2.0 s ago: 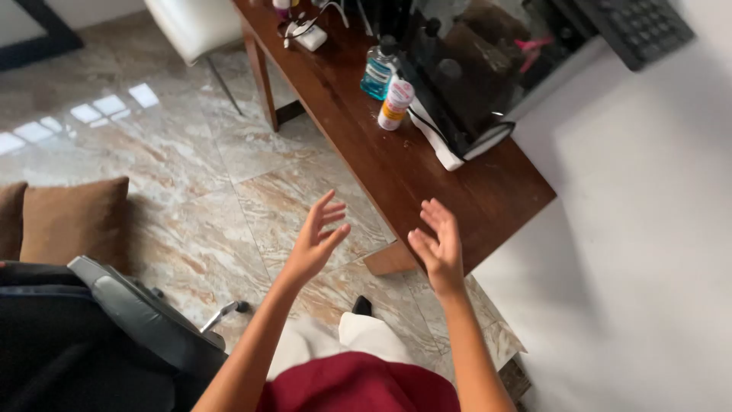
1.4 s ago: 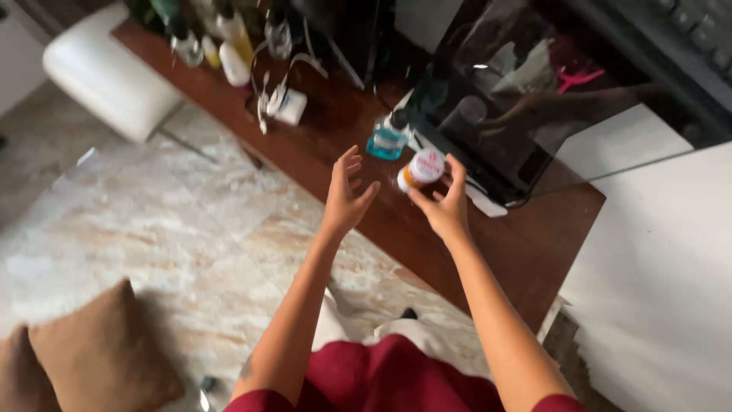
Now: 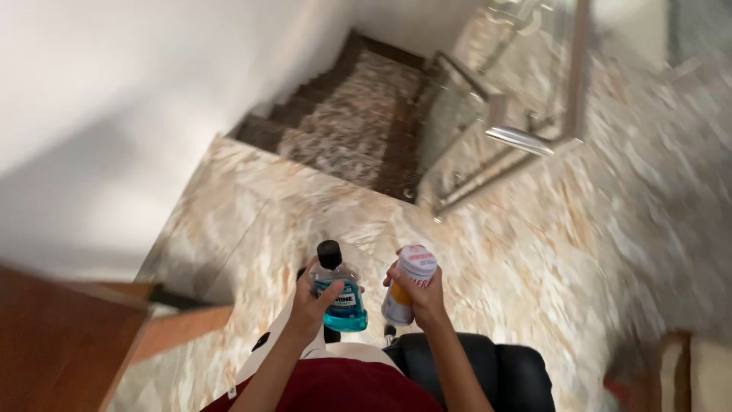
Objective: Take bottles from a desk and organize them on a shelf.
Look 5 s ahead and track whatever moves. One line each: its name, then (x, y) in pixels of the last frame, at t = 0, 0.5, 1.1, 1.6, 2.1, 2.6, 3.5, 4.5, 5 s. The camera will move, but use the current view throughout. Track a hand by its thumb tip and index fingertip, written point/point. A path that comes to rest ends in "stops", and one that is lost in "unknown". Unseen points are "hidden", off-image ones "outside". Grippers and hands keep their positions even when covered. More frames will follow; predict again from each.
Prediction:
blue mouthwash bottle: (339, 291) (455, 177) (609, 178) (721, 160) outside outside outside outside outside
white and orange Herocyn powder can: (408, 285) (508, 203) (655, 231) outside outside outside outside outside outside
left hand: (341, 283)/(341, 263) (477, 164)/(480, 156) (650, 163)/(649, 161) outside outside outside outside outside outside
right hand: (392, 272)/(399, 254) (507, 182)/(507, 183) (669, 211)/(671, 215) outside outside outside outside outside outside

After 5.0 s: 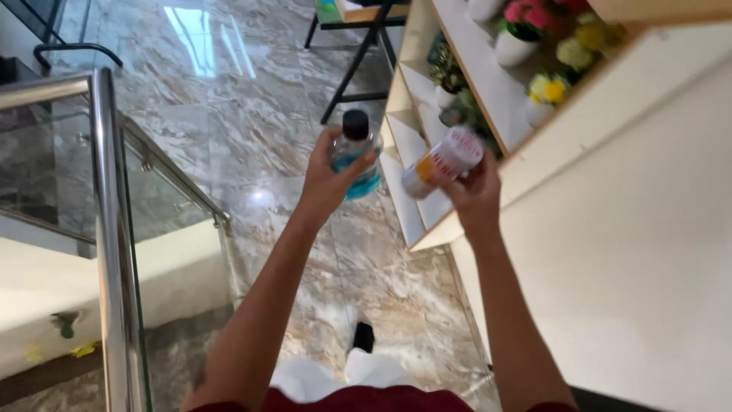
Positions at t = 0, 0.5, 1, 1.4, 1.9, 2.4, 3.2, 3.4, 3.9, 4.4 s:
blue mouthwash bottle: (356, 158) (338, 29) (375, 20) (396, 28) (411, 35) (417, 43) (417, 37) (419, 49) (420, 57) (422, 60)
white and orange Herocyn powder can: (441, 162) (401, 39) (409, 43) (413, 57) (420, 56) (429, 56) (432, 77) (434, 83) (437, 80) hidden
left hand: (372, 152)/(355, 130) (346, 25)/(338, 10) (380, 23)/(379, 9) (400, 34)/(399, 19) (412, 40)/(417, 27) (409, 47)/(413, 38) (413, 40)/(415, 40) (409, 50)/(408, 47) (414, 60)/(405, 63) (431, 64)/(439, 71)
right hand: (434, 176)/(458, 144) (389, 48)/(416, 29) (398, 48)/(422, 41) (402, 58)/(425, 56) (410, 56)/(429, 56) (416, 56)/(436, 58) (427, 76)/(438, 74) (430, 80)/(447, 80) (433, 77)/(443, 81) (435, 76)/(448, 74)

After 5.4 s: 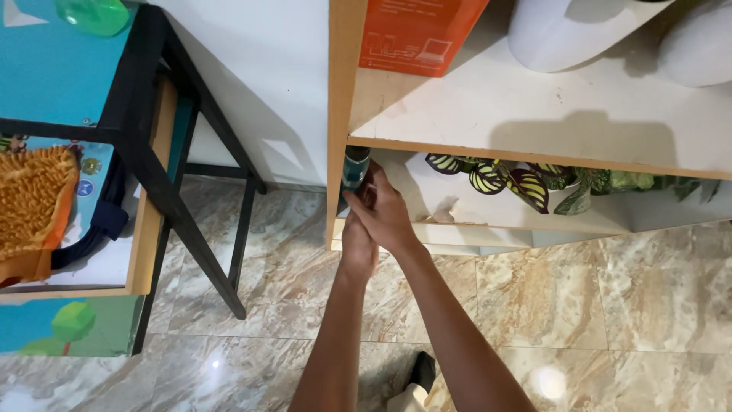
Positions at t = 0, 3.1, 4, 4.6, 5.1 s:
left hand: (363, 197)/(376, 183) outside outside outside outside

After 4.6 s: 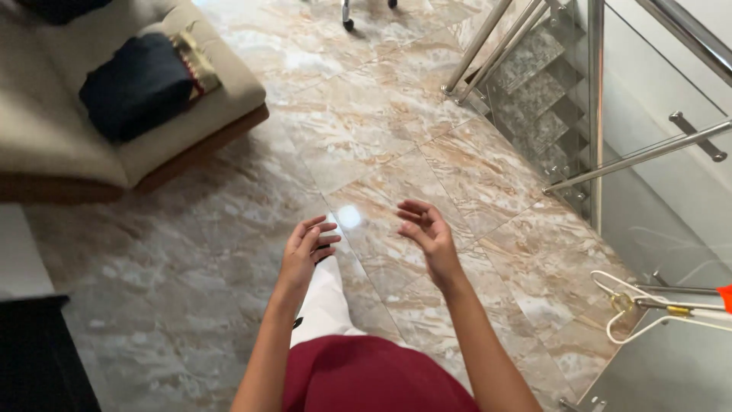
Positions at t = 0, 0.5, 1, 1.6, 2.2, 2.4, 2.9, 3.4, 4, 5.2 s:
left hand: (316, 227)/(325, 216) (370, 3)/(380, 5) outside outside outside outside outside outside outside outside
right hand: (406, 225)/(406, 203) (439, 5)/outside outside outside outside outside outside outside outside outside

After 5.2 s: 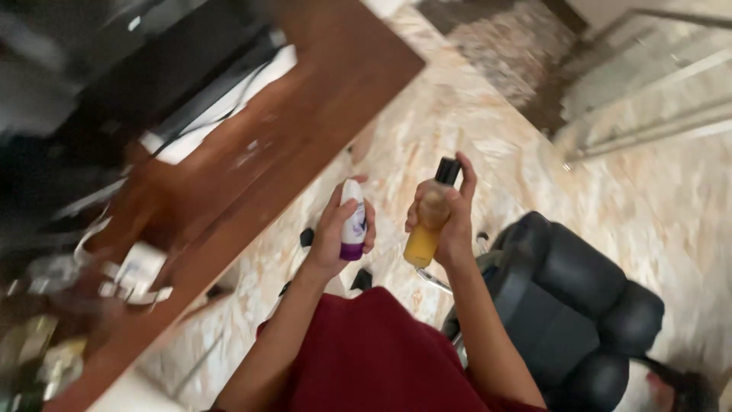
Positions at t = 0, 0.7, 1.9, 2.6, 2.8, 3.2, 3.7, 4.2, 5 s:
white and purple roll-on deodorant: (352, 221) (542, 87) outside outside outside outside outside outside outside
yellow liquid bottle with black cap: (431, 215) (623, 126) outside outside outside outside outside outside outside
left hand: (352, 202)/(364, 179) (619, 45)/(624, 49) outside outside outside outside outside outside outside
right hand: (453, 186)/(463, 154) (632, 97)/(689, 92) outside outside outside outside outside outside outside

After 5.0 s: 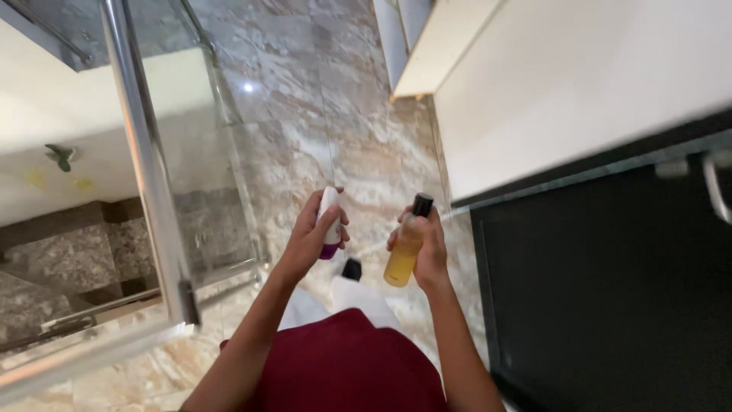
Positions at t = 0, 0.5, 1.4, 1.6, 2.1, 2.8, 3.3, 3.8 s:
white and purple roll-on deodorant: (329, 223) outside outside outside outside outside outside outside
yellow liquid bottle with black cap: (408, 240) outside outside outside outside outside outside outside
left hand: (334, 206)/(342, 191) outside outside outside outside outside outside outside
right hand: (421, 218)/(412, 210) outside outside outside outside outside outside outside

